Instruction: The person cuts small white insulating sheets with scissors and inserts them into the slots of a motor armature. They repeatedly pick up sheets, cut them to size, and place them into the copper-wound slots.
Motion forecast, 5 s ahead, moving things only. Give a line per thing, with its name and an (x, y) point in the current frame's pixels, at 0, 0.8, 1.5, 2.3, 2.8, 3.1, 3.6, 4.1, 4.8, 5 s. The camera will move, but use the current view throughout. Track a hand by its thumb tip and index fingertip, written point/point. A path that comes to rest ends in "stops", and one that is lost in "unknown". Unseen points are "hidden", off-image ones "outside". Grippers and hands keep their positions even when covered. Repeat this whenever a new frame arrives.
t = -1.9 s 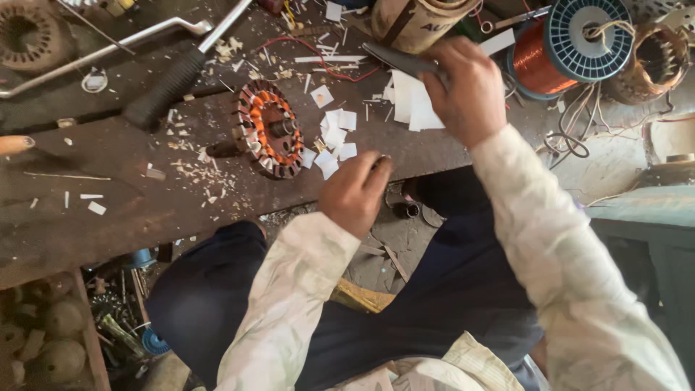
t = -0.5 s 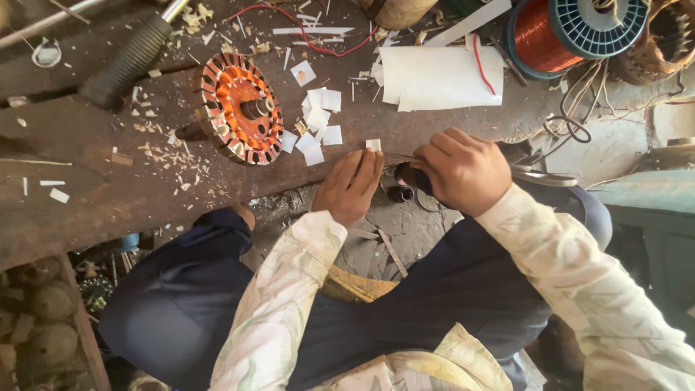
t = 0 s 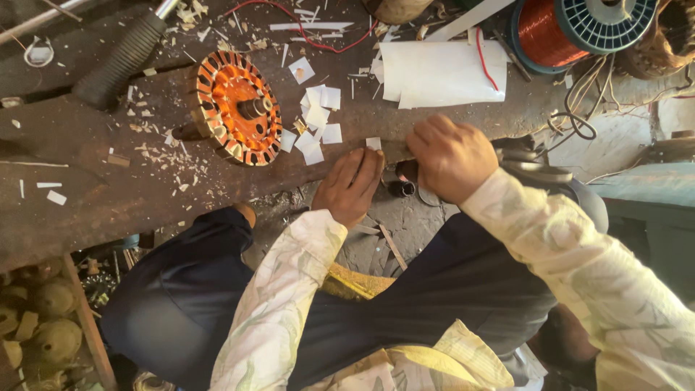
large metal scissors: (478, 166) (474, 168) (486, 157) (467, 174) (462, 159) (461, 166) (461, 174) (447, 134) (426, 73) (426, 73)
small white insulating paper square: (374, 143) (378, 147) (376, 137) (376, 137) (376, 137) hidden hidden hidden hidden (349, 119)
left hand: (369, 177)/(377, 153) (377, 154)/(379, 142) (393, 147)/(363, 138) (373, 185)/(373, 149) (366, 190)/(372, 159) (370, 146)/(373, 134) (366, 153)/(384, 125) (371, 161)/(370, 140) (336, 145)/(327, 121) (319, 156)/(315, 125)
right hand: (419, 161)/(418, 147) (416, 180)/(419, 166) (435, 141)/(443, 140) (408, 163)/(416, 159) (422, 144)/(423, 141) (411, 159)/(415, 152) (403, 166)/(412, 163) (401, 82)/(395, 30) (357, 126)/(346, 120) (364, 131)/(360, 119)

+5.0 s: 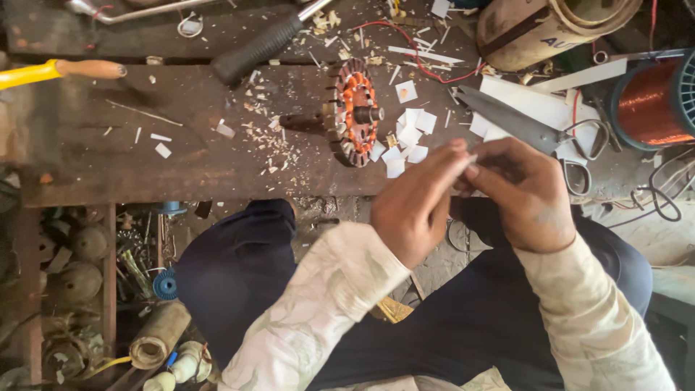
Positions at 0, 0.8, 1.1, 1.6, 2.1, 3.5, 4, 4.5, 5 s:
copper-wound motor armature: (355, 113) (355, 113) (355, 113) (355, 113) (356, 109) (347, 105) (346, 104) (345, 102) (347, 94)
small white insulating paper square: (471, 160) (426, 195) (411, 210) (384, 210) (379, 153) hidden (359, 129) (350, 131) hidden
left hand: (443, 186)/(456, 159) (417, 187)/(419, 185) (403, 204)/(409, 197) (375, 209)/(377, 206) (366, 158)/(346, 156) (354, 149)/(331, 127) (354, 152)/(324, 123) (351, 152)/(323, 122) (346, 142)/(335, 116)
right hand: (475, 172)/(471, 160) (426, 208)/(432, 178) (420, 220)/(419, 203) (398, 216)/(395, 201) (392, 160)/(391, 148) (358, 133)/(348, 116) (366, 136)/(367, 122) (359, 136)/(356, 125) (361, 134)/(366, 113)

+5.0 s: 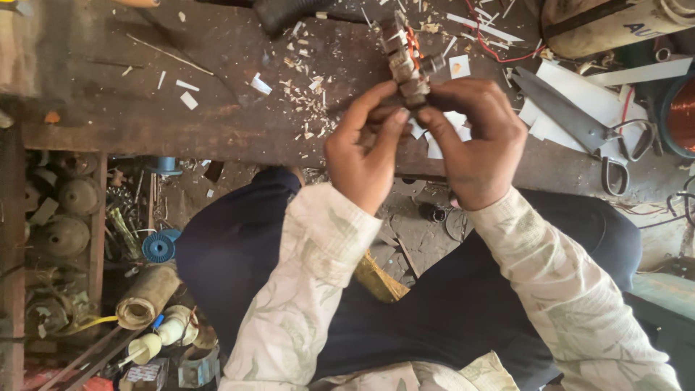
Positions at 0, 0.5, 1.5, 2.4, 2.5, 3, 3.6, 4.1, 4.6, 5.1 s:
copper-wound motor armature: (406, 63) (406, 69) (409, 70) (401, 71) (400, 72) (400, 72) (400, 73) (403, 76) (397, 71) (459, 56)
left hand: (401, 117)/(393, 86) (401, 103)/(392, 66) (397, 101)/(398, 69) (390, 99)/(391, 72) (388, 97)/(393, 74) (391, 96)/(388, 72) (388, 103)/(388, 78) (391, 101)/(387, 78) (379, 91)/(385, 70) (445, 63)/(475, 12)
right hand: (422, 111)/(436, 88) (418, 115)/(439, 88) (420, 122)/(435, 86) (415, 121)/(426, 91) (415, 121)/(428, 88) (412, 121)/(427, 90) (416, 122)/(427, 91) (409, 129)/(426, 92) (406, 123)/(422, 91) (475, 83)/(484, 45)

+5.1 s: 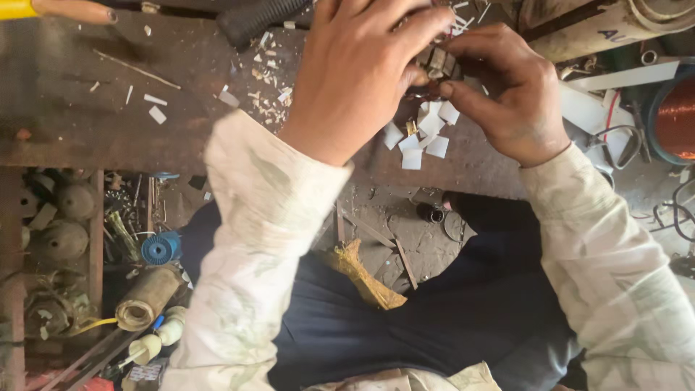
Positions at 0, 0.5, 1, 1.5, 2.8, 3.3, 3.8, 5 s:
copper-wound motor armature: (432, 62) (432, 58) (430, 60) (418, 58) (426, 63) (428, 61) (423, 62) (363, 93)
left hand: (414, 70)/(436, 20) (451, 93)/(440, 34) (450, 78)/(450, 34) (439, 93)/(430, 33) (446, 78)/(433, 38) (446, 76)/(443, 41) (444, 79)/(438, 34) (352, 114)/(348, 42)
right hand: (448, 89)/(454, 51) (459, 60)/(468, 27) (465, 66)/(466, 34) (453, 68)/(454, 36) (447, 78)/(458, 35) (448, 76)/(459, 35) (445, 79)/(461, 45) (354, 146)/(381, 96)

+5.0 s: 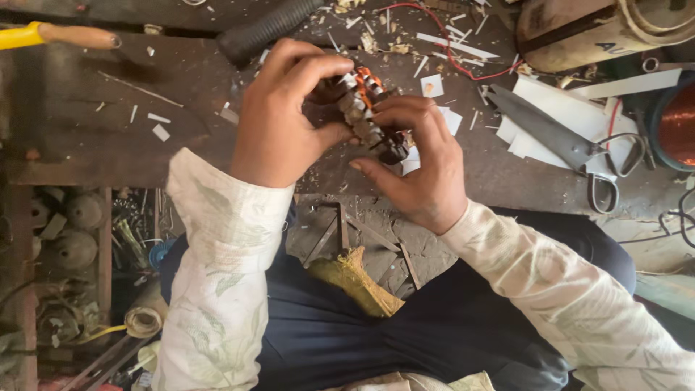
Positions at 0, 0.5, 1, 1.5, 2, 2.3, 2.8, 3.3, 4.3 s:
left hand: (354, 131)/(349, 64) (372, 157)/(354, 75) (374, 153)/(349, 70) (358, 145)/(360, 135) (358, 141)/(364, 139) (366, 149)/(372, 149) (365, 152)/(365, 140) (365, 156)/(365, 146) (368, 152)/(358, 136)
right hand: (357, 163)/(383, 115) (370, 165)/(392, 124) (369, 161)/(388, 127) (368, 162)/(387, 128) (375, 156)/(388, 126) (374, 157)/(389, 130) (374, 162)/(396, 122) (375, 164)/(394, 118) (404, 127)/(397, 114)

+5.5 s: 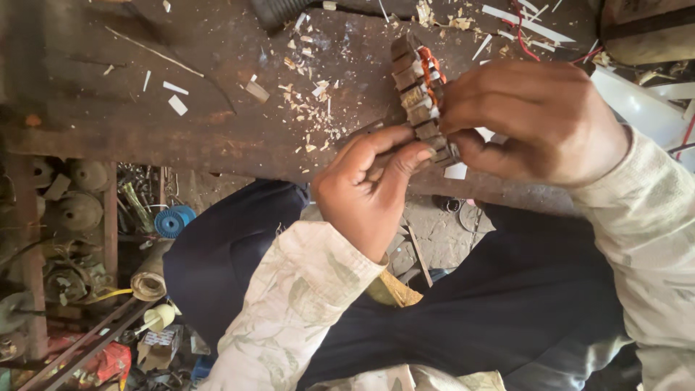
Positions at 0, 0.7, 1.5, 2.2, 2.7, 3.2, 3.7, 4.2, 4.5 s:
left hand: (420, 150)/(408, 131) (418, 147)/(406, 123) (415, 146)/(409, 131) (410, 141)/(402, 138) (415, 143)/(404, 143) (418, 141)/(405, 133) (422, 165)/(414, 139) (433, 166)/(420, 142) (427, 160)/(408, 141)
right hand: (457, 133)/(451, 121) (456, 139)/(445, 120) (434, 158)/(452, 114) (435, 162)/(454, 122) (443, 159)/(458, 127) (443, 158)/(454, 128) (441, 157)/(460, 124) (441, 164)/(456, 133) (433, 157)/(445, 121)

